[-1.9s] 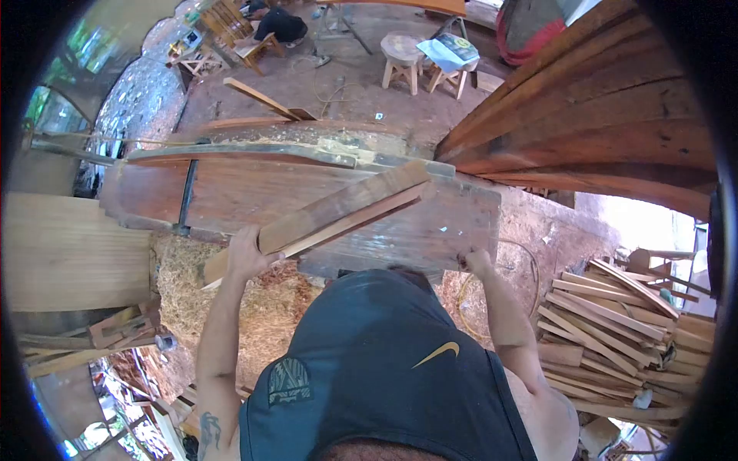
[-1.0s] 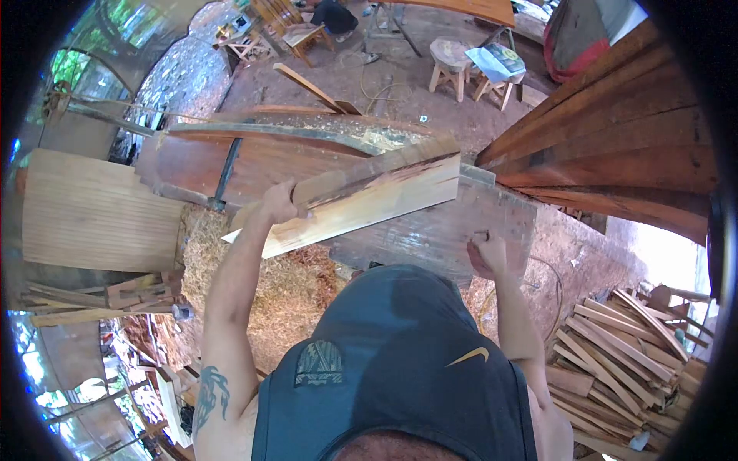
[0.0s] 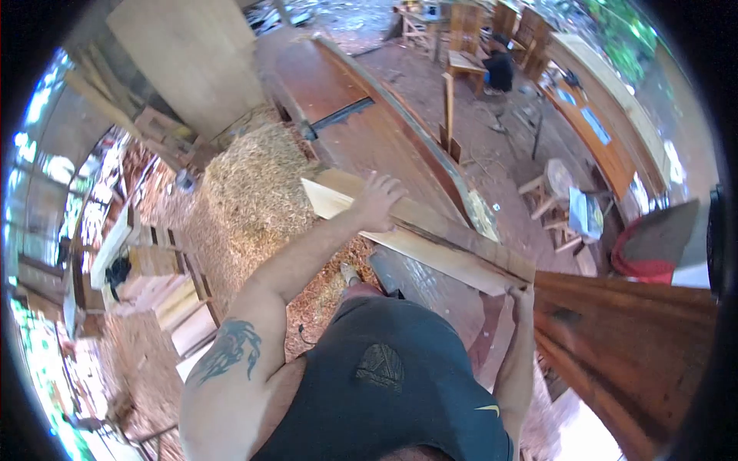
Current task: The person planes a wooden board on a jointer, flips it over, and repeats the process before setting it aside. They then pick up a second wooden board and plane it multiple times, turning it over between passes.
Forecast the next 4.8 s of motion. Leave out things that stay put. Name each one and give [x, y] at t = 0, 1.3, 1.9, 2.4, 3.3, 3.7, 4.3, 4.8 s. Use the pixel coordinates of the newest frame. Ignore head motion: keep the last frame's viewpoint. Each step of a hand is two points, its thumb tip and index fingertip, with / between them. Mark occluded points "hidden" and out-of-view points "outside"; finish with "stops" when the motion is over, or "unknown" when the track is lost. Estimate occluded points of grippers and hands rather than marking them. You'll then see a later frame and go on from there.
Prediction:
thick pale wooden board: [421, 234] [410, 237] [418, 243] [424, 251] [428, 258] [516, 246] [479, 176] [432, 237]
left hand: [393, 228]/[404, 188] [386, 233]/[387, 245] [401, 226]/[393, 236] [404, 248]/[399, 221] [407, 262]/[434, 254] [486, 264]/[497, 225] [478, 185]/[459, 171] [431, 252]/[412, 245]
right hand: [508, 287]/[516, 271] [486, 305]/[509, 307] [495, 303]/[487, 304] [486, 318]/[471, 320] [486, 329]/[477, 327] [615, 354]/[614, 330] [484, 291]/[465, 295] [489, 326]/[493, 336]

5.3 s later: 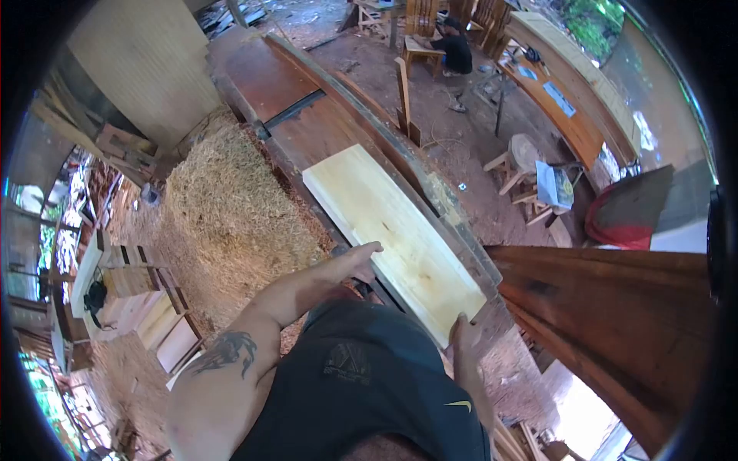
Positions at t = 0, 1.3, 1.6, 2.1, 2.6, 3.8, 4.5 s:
thick pale wooden board: [394, 242] [390, 203] [379, 189] [353, 155] [340, 138] [318, 119] [303, 105]
left hand: [384, 249]/[372, 257] [393, 174]/[372, 159] [381, 159]/[361, 144] [353, 128]/[334, 115] [339, 115]/[322, 103] [320, 95]/[304, 87] unknown
right hand: [461, 313]/[467, 315] [451, 284]/[451, 302] [440, 267]/[438, 287] [408, 228]/[409, 252] [391, 204]/[392, 224] [338, 170]/[344, 148] [320, 150]/[325, 129]

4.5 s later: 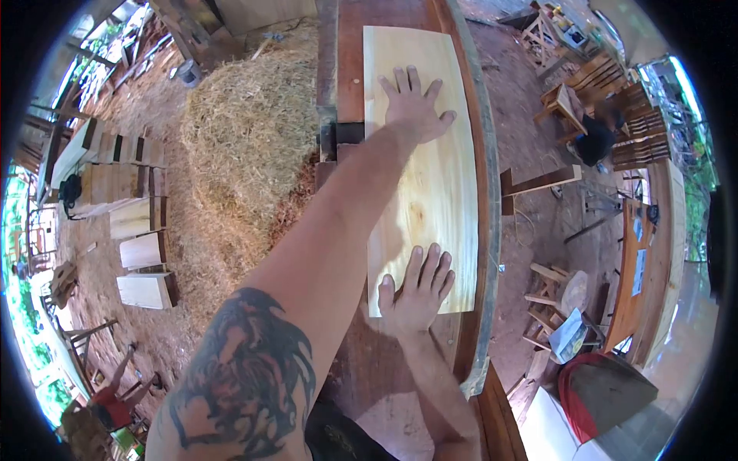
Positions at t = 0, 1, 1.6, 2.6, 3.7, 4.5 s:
thick pale wooden board: [420, 165] [414, 103] [393, 78] [388, 48] [331, 14] outside
right hand: [390, 277]/[422, 247] [389, 193]/[419, 164] [387, 147]/[414, 120] [385, 94]/[410, 73] [273, 61]/[281, 41] [283, 15]/outside

